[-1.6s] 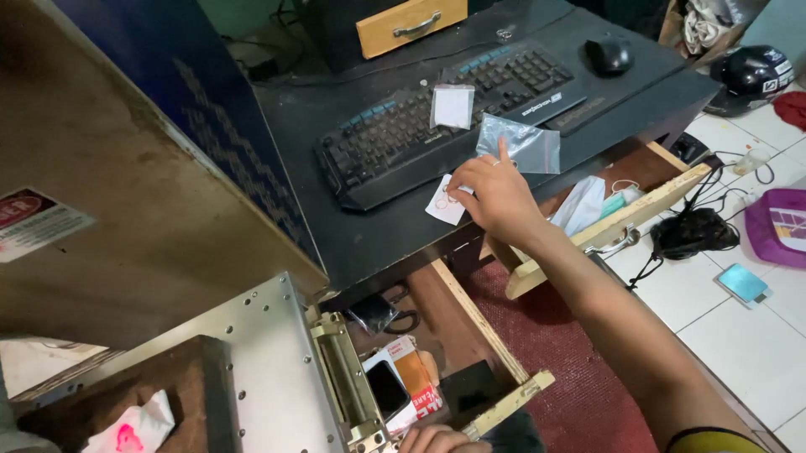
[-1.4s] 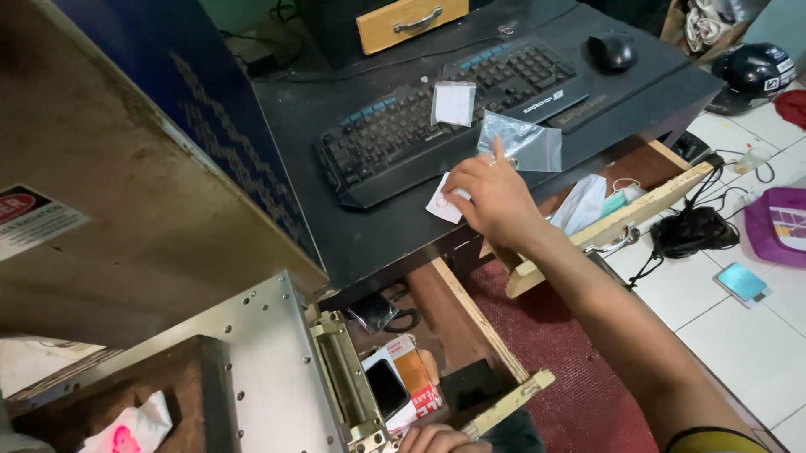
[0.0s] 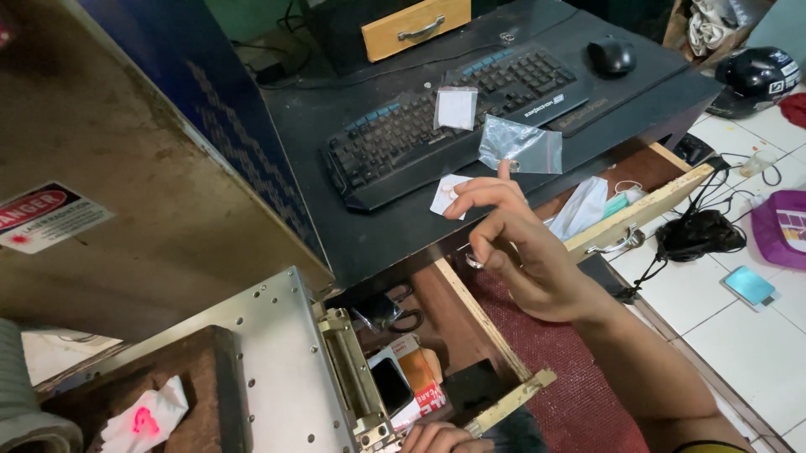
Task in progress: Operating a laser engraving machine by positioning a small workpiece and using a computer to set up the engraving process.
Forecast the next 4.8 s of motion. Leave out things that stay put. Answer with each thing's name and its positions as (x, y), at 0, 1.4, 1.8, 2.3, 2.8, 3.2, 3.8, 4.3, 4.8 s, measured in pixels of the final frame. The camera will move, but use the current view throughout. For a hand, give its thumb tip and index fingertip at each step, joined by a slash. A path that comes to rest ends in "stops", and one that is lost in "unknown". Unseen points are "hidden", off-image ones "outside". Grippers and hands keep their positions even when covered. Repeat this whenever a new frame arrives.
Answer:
small silver-gold ring: hidden hidden hidden (490, 191) (476, 222) (399, 392) outside outside outside
thin rose-gold ring: (474, 260) (460, 198) (453, 200) stops
left hand: (470, 424)/(475, 452) (491, 444)/(493, 447) (491, 443)/(492, 448) (498, 443)/(495, 449) (491, 446)/outside outside outside outside outside
right hand: (482, 246)/(482, 265) (469, 194)/(470, 205) (466, 188)/(463, 188) (490, 194)/(499, 189) (483, 214)/(487, 227) (404, 396)/(419, 381) outside outside outside

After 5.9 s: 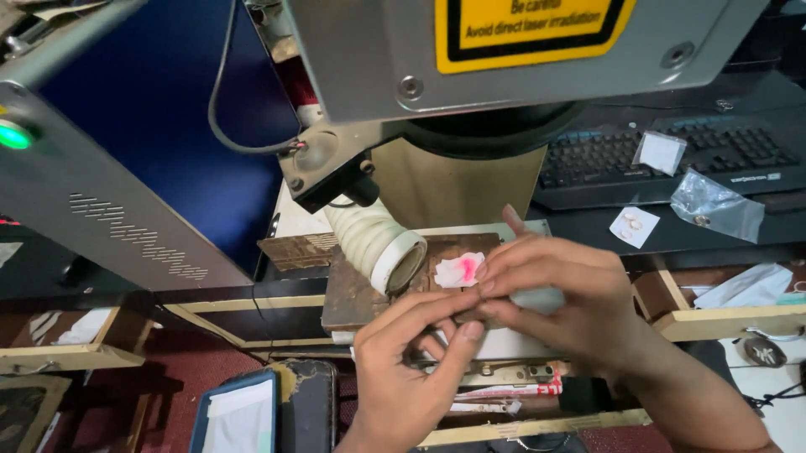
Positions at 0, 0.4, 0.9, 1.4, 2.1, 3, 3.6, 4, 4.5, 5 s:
small silver-gold ring: (480, 299) (469, 277) stops
left hand: (475, 320)/(475, 297) (449, 320)/(441, 302) (460, 325)/(450, 283) (462, 324)/(453, 289) (461, 323)/(453, 288) (462, 324)/(456, 291) (464, 323)/(457, 293) (469, 323)/(460, 292) unknown
right hand: (484, 311)/(484, 293) (469, 287)/(476, 269) (468, 299)/(476, 278) (468, 288)/(488, 288) (467, 291)/(480, 285) (466, 290)/(473, 283) (473, 295)/(468, 270) (473, 296)/(472, 273) (654, 167)/(651, 147) (535, 168)/(543, 147)

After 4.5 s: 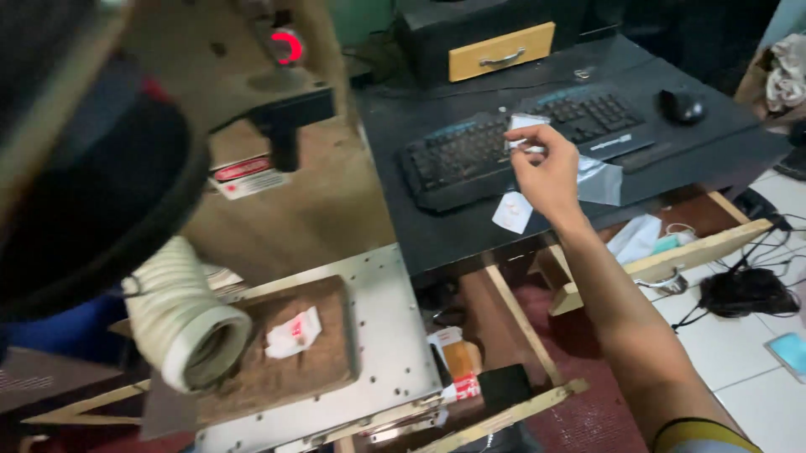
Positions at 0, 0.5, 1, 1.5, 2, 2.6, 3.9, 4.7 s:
small zip bag with white paper: (525, 125) (525, 125) (525, 125) (525, 125) (540, 133) (536, 130) (569, 62) (569, 62)
right hand: (508, 153)/(500, 136) (412, 170)/(419, 146) (645, 90)/(653, 67) (579, 133)/(575, 123) (548, 135)/(549, 125) (542, 134)/(546, 132) (518, 160)/(514, 146) (674, 101)/(688, 87)

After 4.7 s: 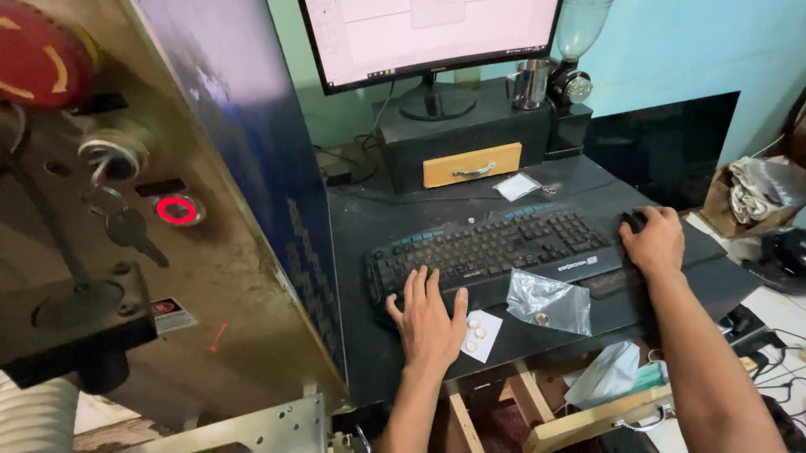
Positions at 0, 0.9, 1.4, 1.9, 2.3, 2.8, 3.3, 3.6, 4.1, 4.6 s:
left hand: (461, 291)/(437, 273) (463, 275)/(429, 260) (466, 284)/(442, 277) (459, 283)/(434, 268) (456, 285)/(430, 268) (455, 284)/(434, 273) (454, 285)/(431, 277) (454, 287)/(433, 277) (450, 287)/(415, 266) (460, 278)/(431, 260)
right hand: (625, 223)/(638, 210) (628, 222)/(643, 210) (624, 212)/(632, 200) (465, 268)/(468, 254) (475, 283)/(473, 278) (622, 215)/(639, 198) (628, 223)/(641, 209) (627, 224)/(640, 209) (628, 222)/(643, 203) (595, 221)/(595, 208)

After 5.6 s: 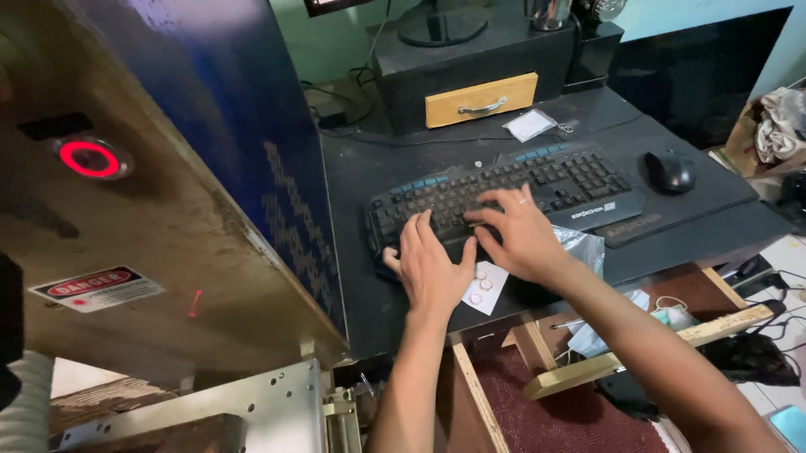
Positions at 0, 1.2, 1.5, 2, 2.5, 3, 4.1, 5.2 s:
left hand: (469, 244)/(429, 213) (453, 239)/(438, 219) (454, 239)/(438, 218) (449, 230)/(417, 212) (430, 209)/(386, 197) (457, 235)/(419, 205) (470, 238)/(442, 220) (461, 228)/(440, 226)
right hand: (478, 230)/(472, 217) (625, 159)/(646, 133) (649, 164)/(668, 143) (651, 163)/(669, 144) (653, 164)/(668, 145) (652, 163)/(665, 146) (481, 218)/(479, 202) (627, 153)/(633, 132)

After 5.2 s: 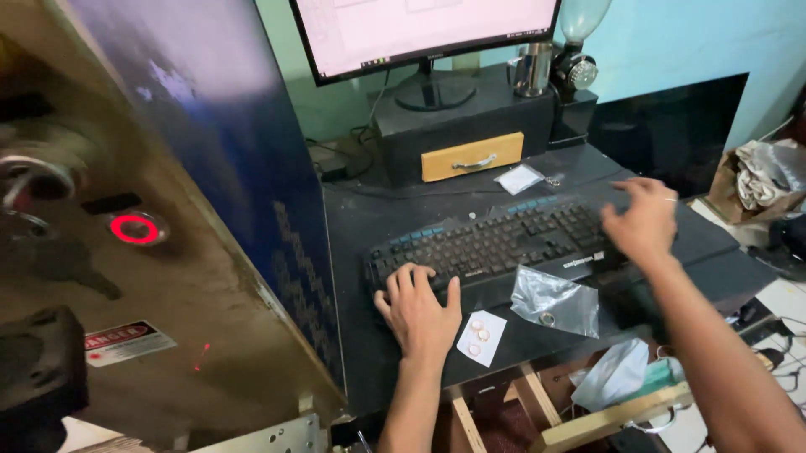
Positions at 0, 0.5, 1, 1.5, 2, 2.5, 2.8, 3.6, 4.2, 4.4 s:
black computer mouse: hidden (643, 213) (645, 214) (656, 223) stops
right hand: (607, 207)/(611, 188) (632, 213)/(653, 195) (633, 211)/(648, 193) (564, 257)/(558, 252) (564, 253)/(563, 256) (566, 255)/(560, 243) (565, 251)/(566, 252) stops

